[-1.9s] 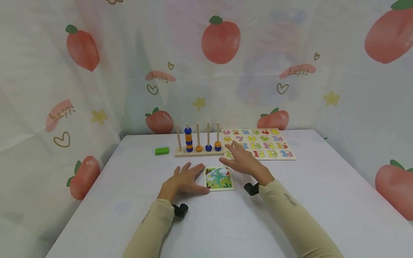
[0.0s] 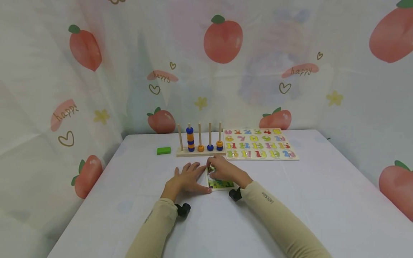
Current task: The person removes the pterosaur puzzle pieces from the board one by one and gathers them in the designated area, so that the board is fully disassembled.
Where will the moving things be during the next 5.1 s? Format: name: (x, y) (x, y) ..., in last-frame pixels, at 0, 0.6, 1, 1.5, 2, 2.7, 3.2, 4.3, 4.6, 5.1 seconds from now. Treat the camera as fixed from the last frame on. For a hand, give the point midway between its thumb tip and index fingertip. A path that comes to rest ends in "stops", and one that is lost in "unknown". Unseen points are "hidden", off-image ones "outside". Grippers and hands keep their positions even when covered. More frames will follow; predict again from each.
dark green and white corner puzzle piece: (211, 170) (212, 168) (211, 169) (212, 168) (221, 162) (249, 149) (271, 152) (284, 164) stops
right hand: (216, 172) (218, 169) (218, 168) (220, 165) (230, 158) (258, 145) (280, 148) (293, 162) (293, 163) (289, 159)

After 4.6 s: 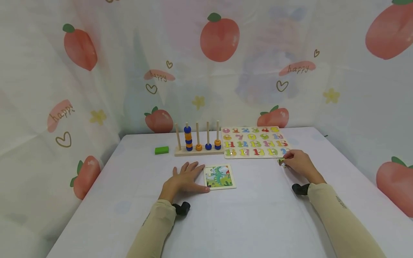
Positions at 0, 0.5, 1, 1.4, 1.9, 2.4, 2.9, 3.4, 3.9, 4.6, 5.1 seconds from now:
right hand: (291, 161) (287, 157) (272, 153) (258, 156) (241, 160) (228, 162) (221, 170) (219, 172) (221, 169) (225, 166) (228, 164)

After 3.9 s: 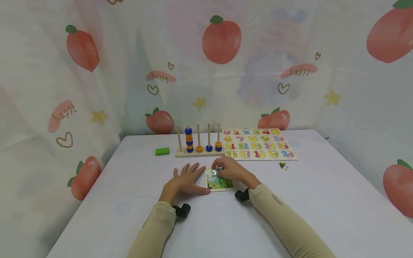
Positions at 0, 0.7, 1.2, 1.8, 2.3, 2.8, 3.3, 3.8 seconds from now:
teal and white edge puzzle piece: (219, 170) (219, 171) (218, 168) (228, 164) (241, 162) (255, 160) (269, 160) (285, 162)
right hand: (222, 171) (226, 168) (229, 165) (240, 162) (252, 160) (266, 158) (281, 158) (296, 158)

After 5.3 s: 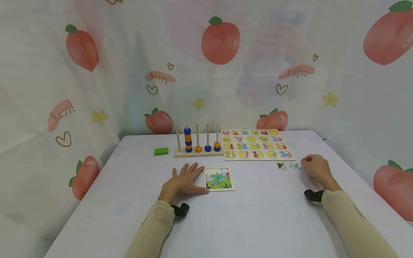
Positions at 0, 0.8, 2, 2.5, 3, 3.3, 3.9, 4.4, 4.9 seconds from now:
right hand: (311, 163) (280, 160) (244, 163) (234, 166) (228, 172) (229, 175) (230, 173) (232, 168) (233, 167)

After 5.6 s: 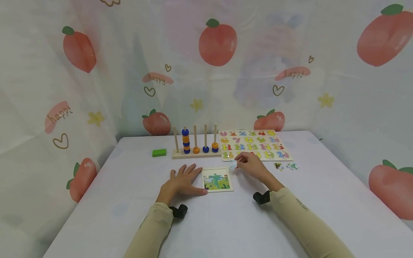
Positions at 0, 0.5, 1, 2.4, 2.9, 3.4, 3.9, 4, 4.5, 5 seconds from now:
pale blue corner puzzle piece with red spot: (233, 166) (246, 164) (259, 161) (295, 160) (303, 163) (305, 166) stops
right hand: (243, 162) (255, 160) (268, 157) (306, 156) (314, 160) (316, 163) (315, 162) (315, 162) (301, 157) (280, 153)

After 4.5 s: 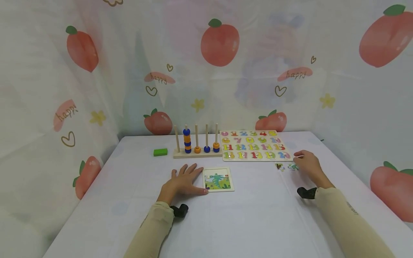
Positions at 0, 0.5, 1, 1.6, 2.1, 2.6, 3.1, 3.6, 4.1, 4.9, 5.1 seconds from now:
right hand: (302, 158) (281, 153) (265, 155) (254, 157) (246, 158) (233, 161) (223, 169) (218, 178) stops

